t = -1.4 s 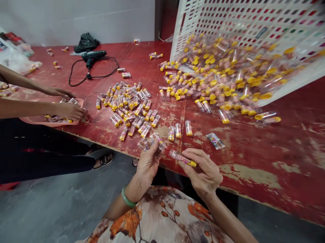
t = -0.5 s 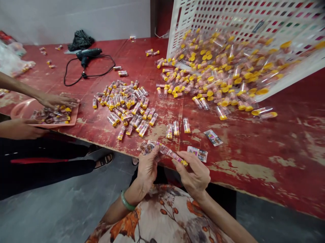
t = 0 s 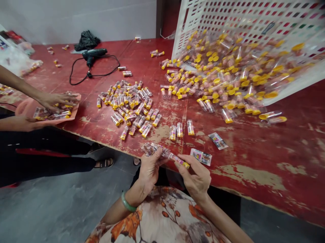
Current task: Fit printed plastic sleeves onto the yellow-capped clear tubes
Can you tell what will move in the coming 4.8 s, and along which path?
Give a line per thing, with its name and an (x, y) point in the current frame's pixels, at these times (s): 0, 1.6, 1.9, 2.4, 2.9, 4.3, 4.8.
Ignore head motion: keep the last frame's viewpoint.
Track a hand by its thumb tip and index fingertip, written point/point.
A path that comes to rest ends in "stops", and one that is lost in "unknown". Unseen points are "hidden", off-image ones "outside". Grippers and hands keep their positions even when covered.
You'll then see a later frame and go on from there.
yellow-capped clear tube: (178, 160) (180, 162) (169, 157) (166, 156) (169, 151) (172, 154) (187, 157)
bunch of printed plastic sleeves: (152, 149) (154, 148) (154, 147) (154, 144) (159, 148) (151, 147) (146, 142)
left hand: (161, 149)/(158, 147) (160, 144)/(160, 144) (161, 145)/(161, 145) (164, 149)/(163, 148) (172, 156)/(169, 151) (161, 145)/(159, 146) (150, 138)/(148, 140)
right hand: (177, 163)/(177, 157) (177, 164)/(177, 158) (173, 165)/(172, 159) (169, 166)/(168, 155) (175, 160)/(172, 158) (179, 166)/(179, 158) (192, 164)/(196, 156)

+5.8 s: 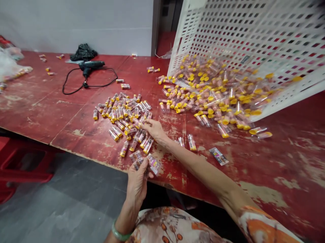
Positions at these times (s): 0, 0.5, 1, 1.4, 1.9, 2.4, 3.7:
bunch of printed plastic sleeves: (145, 161) (150, 159) (152, 157) (163, 161) (165, 164) (170, 164) (173, 167)
yellow-capped clear tube: hidden (165, 107) (199, 144) (199, 175) (193, 181) (199, 180) (191, 176)
left hand: (148, 159)/(147, 161) (153, 156)/(150, 152) (156, 154)/(153, 152) (168, 159)/(163, 156) (172, 163)/(168, 163) (175, 166)/(171, 168) (192, 177)/(187, 175)
right hand: (143, 123)/(143, 125) (165, 112)/(164, 110) (194, 142)/(197, 137) (196, 173)/(196, 171) (189, 174)/(187, 179) (195, 175)/(194, 180) (190, 190)/(198, 167)

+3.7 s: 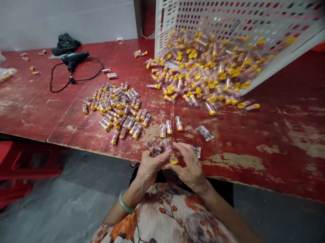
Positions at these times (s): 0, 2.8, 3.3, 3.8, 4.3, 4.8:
yellow-capped clear tube: (170, 152) (153, 136) stops
yellow-capped clear tube: (187, 100) (186, 154) (180, 155) (183, 156) (183, 156) (172, 151)
left hand: (169, 152)/(167, 152) (165, 142)/(165, 143) unknown
right hand: (169, 164)/(173, 143) (182, 149)/(178, 145) (175, 146)/(174, 148) (185, 159)/(183, 153) (183, 160)/(184, 152) (176, 162)/(178, 149)

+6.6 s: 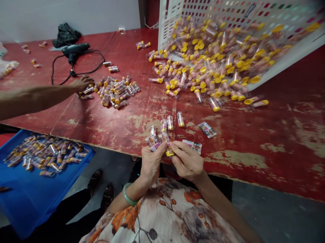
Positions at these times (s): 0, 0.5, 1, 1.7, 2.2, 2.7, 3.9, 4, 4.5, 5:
bunch of printed plastic sleeves: (155, 142) (156, 143) (147, 137) (137, 126) (138, 132) (146, 134) (153, 135) (154, 135) (156, 134) (156, 135)
yellow-capped clear tube: (167, 144) (169, 145) (157, 139) (138, 124) stops
yellow-capped clear tube: hidden hidden hidden hidden hidden (166, 143) (178, 144) (180, 143) (177, 149) (178, 147)
left hand: (168, 143)/(168, 146) (169, 145)/(170, 147) (158, 140)/(159, 142) (139, 127)/(140, 132) (137, 134)/(151, 134) (145, 135)/(154, 138) unknown
right hand: (174, 154)/(170, 143) (176, 155)/(173, 144) (165, 149)/(162, 148) (167, 96)/(165, 94) unknown

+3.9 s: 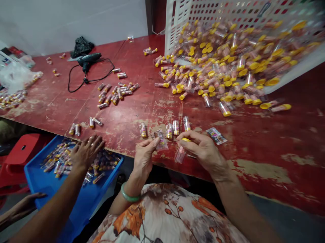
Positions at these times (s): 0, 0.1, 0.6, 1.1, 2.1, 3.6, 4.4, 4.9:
yellow-capped clear tube: (182, 150) (184, 150) (180, 156) (181, 154) (174, 152) (146, 138) stops
flat printed plastic sleeves: (217, 136) (217, 136) (217, 136) (217, 136) (217, 136) (216, 134) (208, 141) (180, 140)
right hand: (179, 143)/(177, 142) (186, 147)/(184, 144) (182, 162)/(187, 156) (183, 157)/(188, 153) (174, 158)/(178, 154) (224, 139)/(222, 139) (210, 145)/(217, 148) (219, 107)/(223, 107)

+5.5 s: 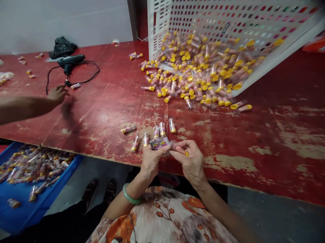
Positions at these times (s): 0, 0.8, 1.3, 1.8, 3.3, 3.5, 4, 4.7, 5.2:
yellow-capped clear tube: (179, 150) (180, 159) (174, 160) (157, 152) (126, 141) (117, 131) (120, 115) (114, 123) (114, 123)
flat printed plastic sleeves: (159, 143) (156, 143) (151, 146) (138, 145) (113, 144) (104, 124) (113, 107) (102, 122) (93, 129)
left hand: (171, 146)/(167, 142) (164, 142)/(160, 142) (165, 145)/(163, 143) (155, 147)/(153, 144) (131, 147)/(131, 143) (120, 136)/(120, 134) (121, 122)/(122, 122) (116, 126)/(114, 127) (105, 128)/(108, 131)
right hand: (170, 151)/(180, 147) (177, 162)/(178, 156) (170, 160)/(172, 155) (161, 158)/(157, 147) (149, 176)/(148, 175) unknown

